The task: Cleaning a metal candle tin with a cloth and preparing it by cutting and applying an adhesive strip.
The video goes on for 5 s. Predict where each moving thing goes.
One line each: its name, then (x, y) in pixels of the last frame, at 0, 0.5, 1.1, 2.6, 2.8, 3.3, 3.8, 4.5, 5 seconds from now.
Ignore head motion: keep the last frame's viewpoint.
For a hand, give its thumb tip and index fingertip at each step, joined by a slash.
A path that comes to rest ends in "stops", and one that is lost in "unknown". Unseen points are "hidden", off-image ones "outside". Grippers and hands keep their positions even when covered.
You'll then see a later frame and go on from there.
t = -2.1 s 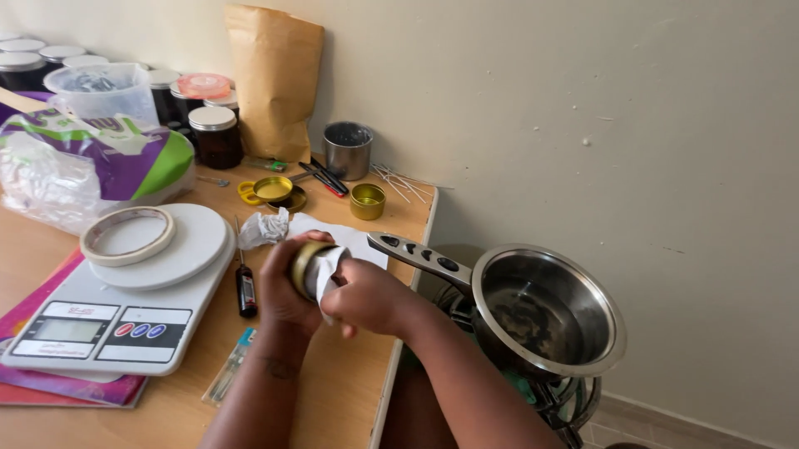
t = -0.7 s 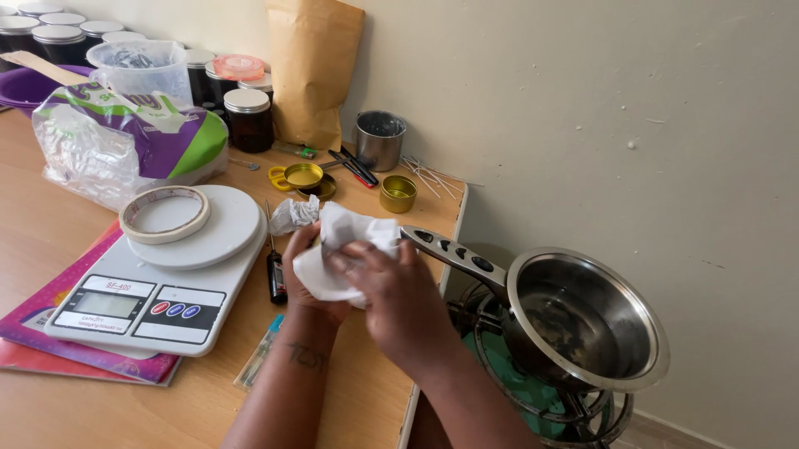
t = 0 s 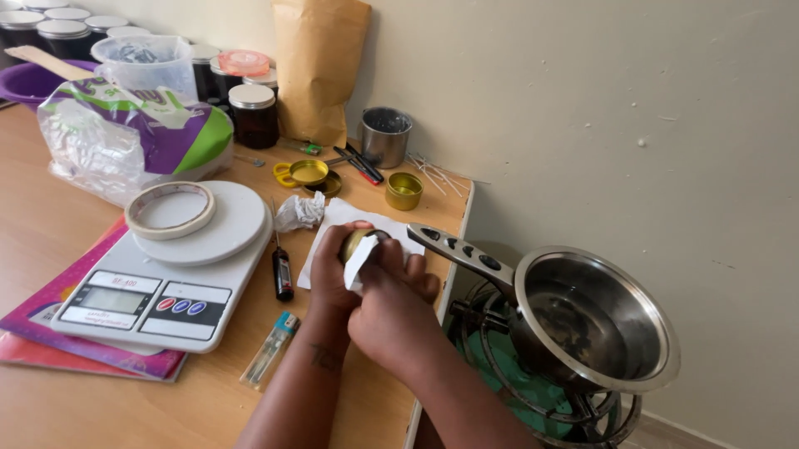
gold metal candle tin: (362, 247) (370, 250) (343, 249) (381, 261) (374, 246) (374, 245) hidden hidden (327, 208)
white wiping cloth: (361, 259) (375, 261) (415, 235) (389, 285) (392, 273) (426, 249) (343, 243) (348, 214) (356, 241)
left hand: (350, 224)/(365, 222) (359, 228)/(378, 225) (326, 223)/(346, 215) (379, 226)/(379, 233) (374, 227)/(369, 231) (356, 209)/(383, 222) (352, 219)/(372, 226) (316, 221)/(345, 226) (323, 222)/(333, 223)
right hand: (373, 305)/(361, 278) (368, 297)/(375, 281) (424, 255)/(426, 246) (385, 306)/(383, 312) (410, 246)/(396, 249) (388, 233)/(394, 254) (330, 270)/(350, 217) (331, 216)/(359, 236) (323, 236)/(339, 231)

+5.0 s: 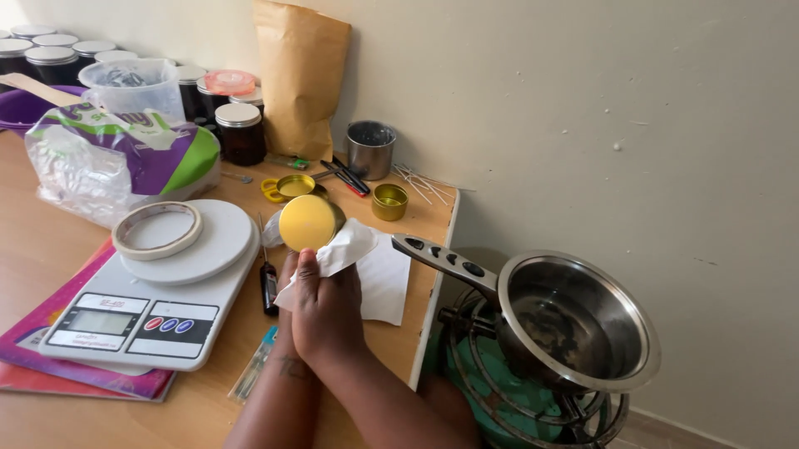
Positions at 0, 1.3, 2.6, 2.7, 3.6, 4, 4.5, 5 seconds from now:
gold metal candle tin: (311, 223) (301, 242) (303, 247) (303, 245) (309, 249) (310, 251) (308, 251) hidden
white wiping cloth: (337, 254) (330, 236) (331, 240) (329, 238) (334, 243) (334, 245) (332, 241) (348, 222)
gold tin lid: (296, 186) (296, 186) (366, 143) (429, 162) (563, 272) (564, 322) (555, 310) (555, 310)
gold tin lid: (310, 197) (310, 197) (389, 196) (454, 218) (566, 345) stops
left hand: (307, 237)/(318, 237) (335, 235)/(322, 244) (328, 241)/(327, 247) (330, 241)/(328, 248) (330, 241)/(332, 251) (330, 242)/(332, 253) (329, 241)/(332, 250) (319, 236)/(346, 245)
right hand: (303, 251)/(321, 246) (322, 197)/(325, 206) (389, 179)/(389, 166) (457, 204)/(450, 190) (575, 297)/(575, 298) (577, 332)/(567, 339) (609, 260)/(632, 263) (320, 281)/(309, 236)

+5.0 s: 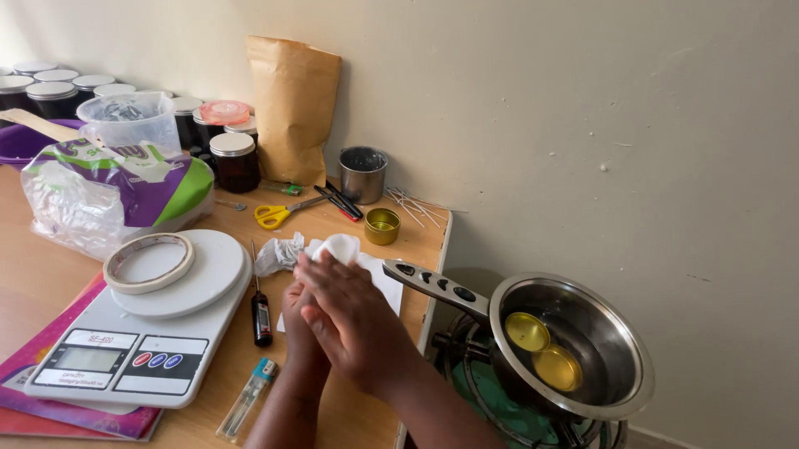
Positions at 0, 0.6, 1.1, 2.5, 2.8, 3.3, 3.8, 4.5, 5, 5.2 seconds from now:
gold metal candle tin: hidden hidden (362, 292) (356, 278) (351, 275) (344, 275) (311, 274) (268, 273) stops
white wiping cloth: (337, 249) (361, 266) (377, 276) (357, 306) (354, 308) (348, 306) (335, 301) (331, 314) stops
roll of white adhesive tape: (149, 262) (149, 262) (149, 262) (149, 262) (149, 262) (131, 268) (200, 231) (333, 276) stops
small crumpled tissue: (278, 254) (278, 254) (278, 254) (278, 254) (264, 242) (252, 233) stops
left hand: (309, 263)/(337, 271) (289, 263)/(341, 278) (341, 266)/(358, 282) (288, 252)/(300, 252) (299, 249)/(299, 237) (195, 259)/(163, 243) (238, 256)/(242, 242) (306, 298)/(324, 290) (314, 299)/(328, 301) (322, 295)/(335, 296)
right hand: (307, 311)/(297, 266) (329, 279)/(329, 260) (374, 261)/(353, 273) (327, 295)/(371, 262) (322, 293)/(372, 257) (318, 296)/(372, 257) (328, 281)/(354, 269) (347, 294)/(356, 255) (355, 285)/(344, 267) (355, 286)/(361, 267)

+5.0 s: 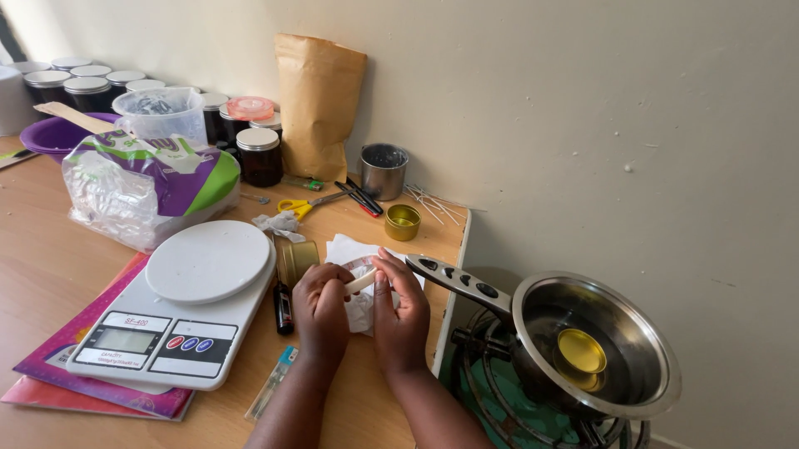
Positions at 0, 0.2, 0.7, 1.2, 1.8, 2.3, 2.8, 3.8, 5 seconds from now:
roll of white adhesive tape: (358, 273) (362, 271) (357, 266) (371, 255) (367, 249) (366, 252) (368, 257) (355, 263) (353, 265)
left hand: (340, 290)/(353, 293) (347, 286)/(359, 289) (354, 287)/(373, 277) (364, 287)/(386, 269) (373, 284)/(384, 267) (364, 292)/(385, 268) (366, 293)/(383, 272) (360, 282)/(369, 270) (357, 282)/(359, 273)
right hand: (381, 277)/(371, 259) (381, 278)/(387, 260) (377, 279)/(378, 277) (387, 278)/(386, 285) (392, 277)/(388, 279) (393, 283)/(390, 286) (390, 282)/(388, 284) (399, 298)/(399, 298) (428, 291)/(426, 290)

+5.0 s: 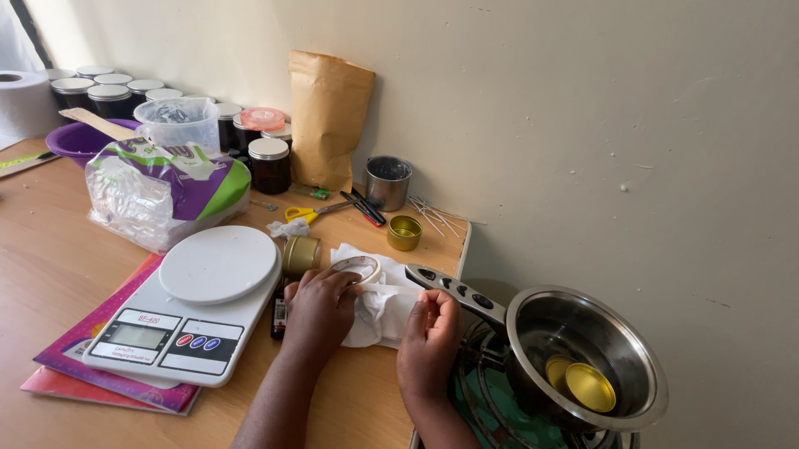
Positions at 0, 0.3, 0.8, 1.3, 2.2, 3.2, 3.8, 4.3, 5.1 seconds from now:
roll of white adhesive tape: (355, 272) (348, 272) (337, 258) (334, 266) (318, 249) (340, 268) (332, 282) (327, 293) (328, 293)
yellow-handled scissors: (315, 212) (315, 212) (315, 212) (315, 212) hidden (323, 213) (439, 223) (376, 396) (368, 407)
left hand: (357, 289)/(360, 281) (359, 286)/(362, 277) (358, 274)/(357, 256) (370, 271)/(350, 254) (343, 167)/(341, 168) (350, 231)/(350, 230) (346, 238)/(347, 226) (342, 233)/(336, 210) (324, 223)/(326, 212)
right hand: (424, 300)/(423, 299) (426, 301)/(424, 297) (385, 246)/(386, 251) (363, 211)/(368, 217) (327, 180)/(326, 191) (336, 229)/(337, 228) (463, 225)/(465, 228) (416, 397)/(423, 388) (418, 424)/(392, 401)

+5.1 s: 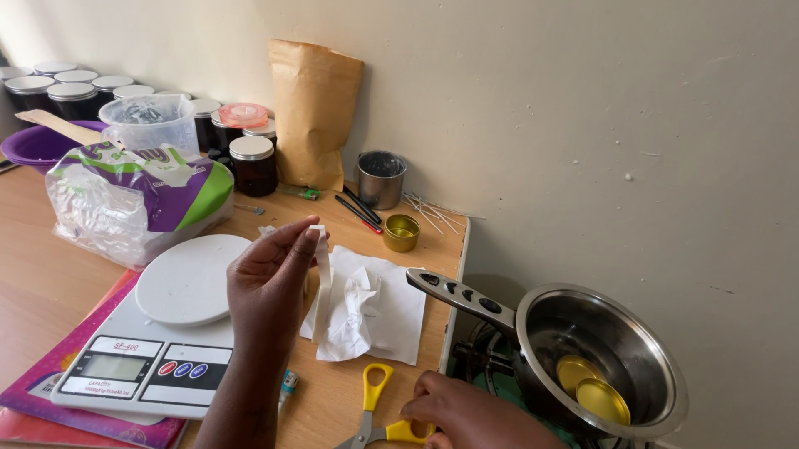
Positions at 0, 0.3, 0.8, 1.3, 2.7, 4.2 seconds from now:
roll of white adhesive tape: (321, 309) (321, 310) (321, 310) (321, 308) (319, 324) (352, 360)
yellow-handled scissors: (371, 427) (366, 429) (370, 429) (412, 401) (406, 265) (411, 278)
left hand: (313, 233)/(315, 219) (313, 234)/(315, 219) (314, 235)/(314, 220) (316, 237)/(319, 227) (325, 244)/(334, 244) (286, 226)/(296, 229)
right hand: (425, 443)/(396, 418) (417, 436)/(380, 398) (403, 446)/(386, 414) (459, 422)/(416, 379) (443, 288)/(409, 248) (436, 315)/(419, 267)

